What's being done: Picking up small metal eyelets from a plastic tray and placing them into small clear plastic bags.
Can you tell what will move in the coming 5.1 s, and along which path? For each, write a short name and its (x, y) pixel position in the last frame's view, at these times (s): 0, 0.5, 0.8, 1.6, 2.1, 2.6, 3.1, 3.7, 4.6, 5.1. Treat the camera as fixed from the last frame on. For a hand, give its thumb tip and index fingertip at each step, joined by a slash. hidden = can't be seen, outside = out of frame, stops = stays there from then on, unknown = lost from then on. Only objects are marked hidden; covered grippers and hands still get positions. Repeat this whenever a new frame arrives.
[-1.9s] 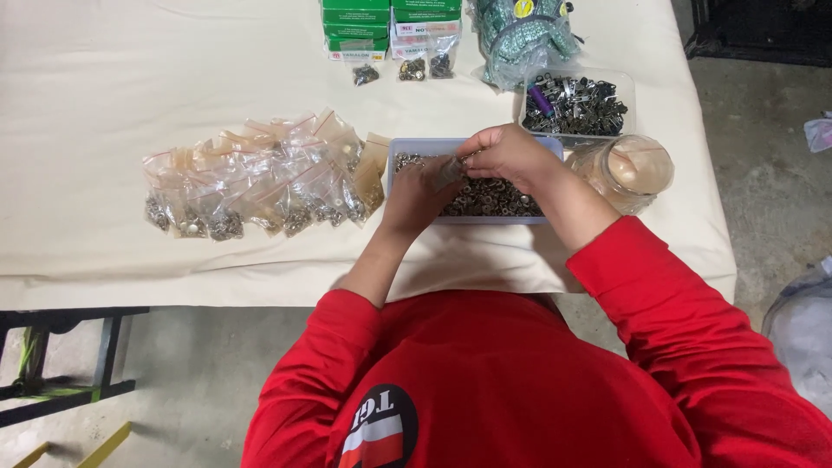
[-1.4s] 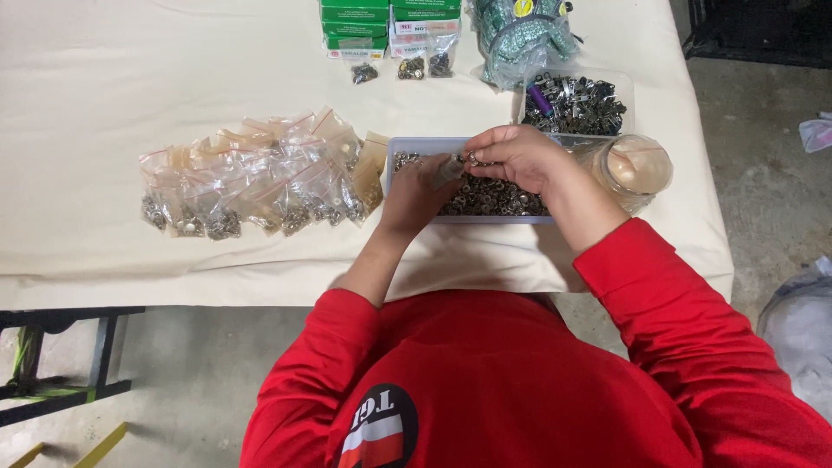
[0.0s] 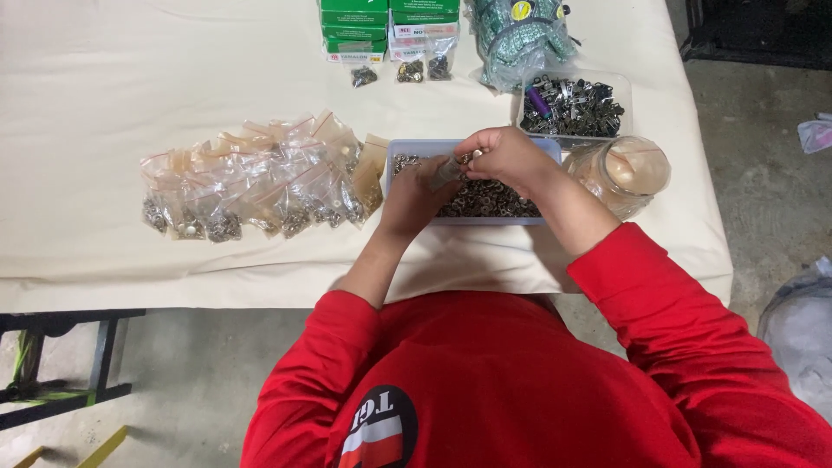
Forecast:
left hand: (467, 184)/(455, 159) (464, 183)/(452, 157) (462, 184)/(452, 161) (464, 183)/(454, 158) (457, 180)/(451, 156) stops
right hand: (471, 165)/(457, 151) (478, 154)/(470, 143) (465, 164)/(451, 156) (464, 163)/(449, 151) (474, 166)/(455, 153) (482, 158)/(471, 143) (468, 157)/(458, 145) (465, 155)/(446, 153) (485, 182)/(475, 172) (489, 167)/(486, 151)

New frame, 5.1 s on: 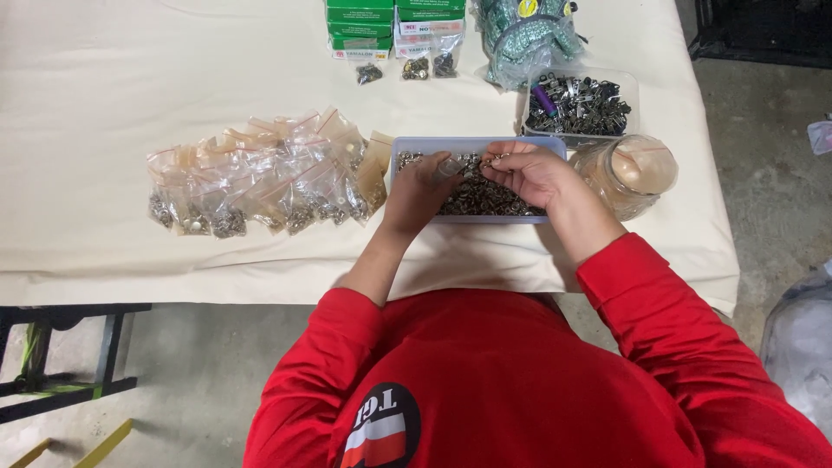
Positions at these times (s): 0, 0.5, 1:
pinch of metal eyelets: (495, 160) (475, 154) (464, 155)
right hand: (494, 164)/(491, 149) (475, 160)/(463, 147) (471, 155)/(464, 145)

